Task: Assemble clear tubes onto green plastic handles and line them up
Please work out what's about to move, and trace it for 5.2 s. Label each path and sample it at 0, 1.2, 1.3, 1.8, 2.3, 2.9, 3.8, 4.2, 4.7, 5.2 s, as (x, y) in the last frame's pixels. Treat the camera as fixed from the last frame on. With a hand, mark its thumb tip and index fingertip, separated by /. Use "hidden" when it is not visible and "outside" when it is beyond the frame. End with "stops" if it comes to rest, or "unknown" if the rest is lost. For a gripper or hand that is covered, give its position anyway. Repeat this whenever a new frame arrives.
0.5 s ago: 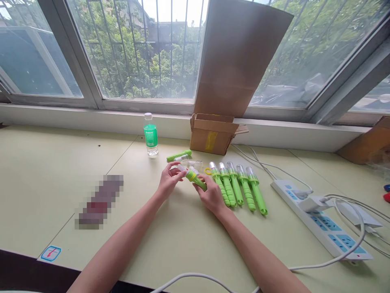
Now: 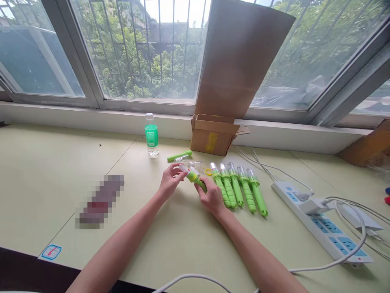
green plastic handle with white insert: (197, 181) (205, 175) (204, 175) (205, 176) (205, 175) (204, 176) (201, 175) (197, 178) (194, 183) (194, 181)
clear plastic tube: (195, 165) (195, 165) (195, 165) (195, 165) (192, 167) (187, 168) (170, 160) (171, 164) (181, 172) (182, 169)
left hand: (187, 173)/(184, 166) (187, 179)/(194, 164) (187, 179)/(194, 164) (188, 178)/(194, 166) (186, 177)/(190, 166) (187, 176)/(187, 168) (159, 157)/(164, 167) (159, 158)/(167, 165) (182, 166)/(178, 171) (182, 164)/(176, 163)

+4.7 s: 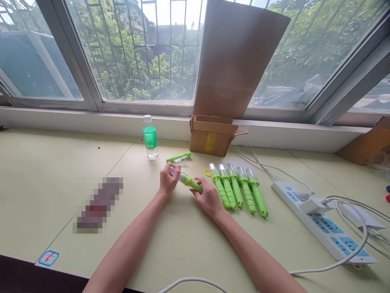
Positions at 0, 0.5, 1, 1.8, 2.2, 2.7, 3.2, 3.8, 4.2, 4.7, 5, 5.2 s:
clear plastic tube: (179, 174) (180, 171) (180, 170) (180, 170) (180, 169) (181, 169) (182, 168) (181, 168) (181, 168) (180, 168) (181, 166) (183, 166)
left hand: (181, 167)/(177, 172) (181, 166)/(175, 165) (182, 166)/(176, 164) (181, 166)/(176, 164) (180, 165)/(178, 162) (183, 167)/(179, 160) (183, 167)/(181, 162) (184, 167)/(183, 165) (183, 166)/(183, 163) (182, 165)/(182, 163) (182, 165)/(183, 162) (184, 166)/(186, 166)
right hand: (192, 189)/(193, 181) (193, 187)/(193, 182) (194, 187)/(194, 182) (193, 187)/(193, 181) (194, 187)/(194, 183) (194, 186)/(195, 181) (196, 182)/(196, 195) (193, 185)/(194, 191) (194, 184)/(193, 188) stops

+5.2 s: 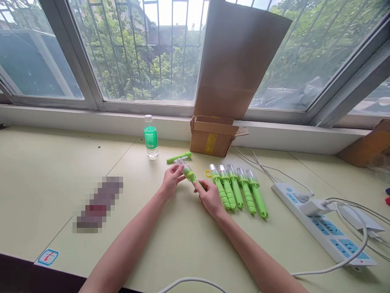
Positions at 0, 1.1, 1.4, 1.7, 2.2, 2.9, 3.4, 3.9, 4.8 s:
green plastic handle with white insert: (195, 181) (194, 187) (197, 181) (193, 183) (194, 185) (193, 182) (192, 182) (191, 182) (211, 174)
clear plastic tube: (183, 166) (181, 167) (182, 168) (180, 169) (181, 168) (181, 169) (181, 168) (180, 168) (203, 155)
left hand: (185, 166)/(186, 166) (183, 166)/(186, 164) (184, 166)/(186, 168) (183, 166)/(184, 167) (183, 166)/(185, 164) (183, 166)/(185, 167) (184, 166)/(186, 166) (182, 165)/(184, 169) (192, 176)/(193, 175)
right hand: (195, 183)/(194, 187) (195, 182)/(195, 189) (197, 185)/(198, 182) (192, 187)/(192, 183) (196, 182)/(196, 187) (192, 185)/(193, 187) (192, 184)/(194, 188) (192, 185)/(192, 188) (208, 176)/(209, 169)

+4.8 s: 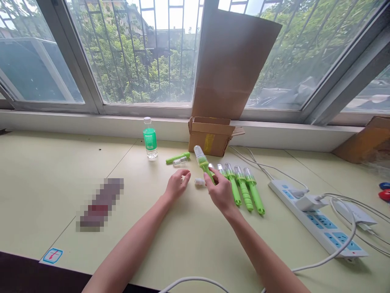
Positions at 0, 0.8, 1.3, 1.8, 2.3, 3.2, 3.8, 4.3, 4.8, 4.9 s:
green plastic handle with white insert: (208, 173) (223, 172) (219, 176) (214, 178) (216, 177) (216, 180) (214, 182) (210, 182) (206, 178) (206, 179)
clear plastic tube: (200, 155) (215, 156) (212, 160) (206, 163) (209, 161) (209, 163) (208, 166) (206, 168) (202, 167) (202, 168)
left hand: (190, 175)/(191, 174) (195, 187)/(194, 183) (198, 191)/(202, 182) (197, 192)/(200, 187) (198, 194)/(205, 185) (205, 186)/(205, 185) (196, 182)/(195, 179) (192, 181)/(194, 180) (189, 184)/(191, 182) (188, 185)/(189, 183)
right hand: (205, 175)/(206, 168) (221, 174)/(223, 169) (218, 178)/(220, 173) (214, 182)/(215, 176) (217, 181)/(218, 174) (217, 183)/(218, 176) (214, 185)/(216, 179) (213, 190)/(213, 181) (211, 193)/(207, 178) (211, 193)/(207, 178)

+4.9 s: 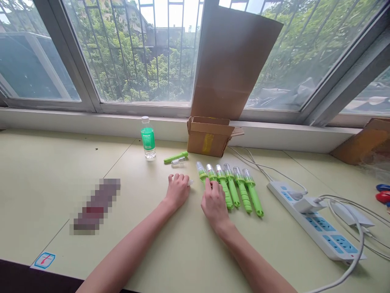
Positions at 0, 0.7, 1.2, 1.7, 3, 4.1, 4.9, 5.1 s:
green plastic handle with white insert: (205, 180) (205, 179) (212, 190) stops
yellow ring: hidden hidden (184, 175) hidden (186, 180) (190, 179) stops
small white insert: (190, 182) (190, 182) (190, 179) (190, 179) (198, 186) stops
left hand: (186, 185)/(188, 184) (186, 186)/(188, 185) (190, 183)/(189, 181) (190, 183)/(190, 179) (185, 175)/(184, 175) (186, 174)/(184, 177) (183, 175)/(182, 176) (180, 173)/(180, 174)
right hand: (210, 194)/(205, 179) (210, 191)/(205, 187) (196, 191)/(193, 182) (189, 177)/(189, 181) (189, 181)/(190, 183) stops

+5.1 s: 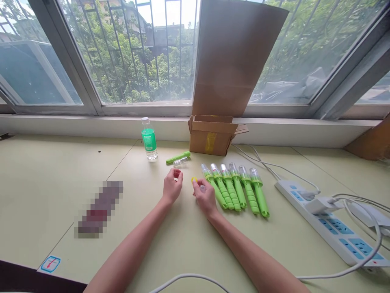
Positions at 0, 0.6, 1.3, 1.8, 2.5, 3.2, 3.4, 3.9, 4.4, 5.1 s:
green plastic handle: (178, 158) (178, 158) (179, 159) (172, 155) (194, 180) (192, 182) (190, 180) (184, 185) (185, 181) (186, 180)
yellow ring: (194, 179) (192, 179) (193, 179) (193, 179) (190, 184) (172, 177) (172, 177) (173, 178) (173, 177) (175, 174)
small white insert: (202, 188) (201, 188) (201, 188) (201, 188) (199, 191) (197, 195) (196, 197) hidden hidden hidden
left hand: (183, 174)/(182, 175) (176, 168)/(177, 164) (173, 169)/(173, 159) (167, 162)/(168, 159) (187, 187)/(190, 195) (172, 175)/(177, 174) (173, 176)/(175, 172) (175, 176)/(175, 175) (174, 175)/(174, 175) (176, 176)/(180, 173)
right hand: (193, 181)/(194, 187) (192, 182)/(192, 186) (191, 183)/(192, 187) (191, 183)/(191, 187) (193, 183)/(188, 186) (188, 190)/(197, 170) (189, 192)/(196, 172) (194, 191)/(187, 179) (192, 188)/(188, 175) (196, 188)/(190, 175)

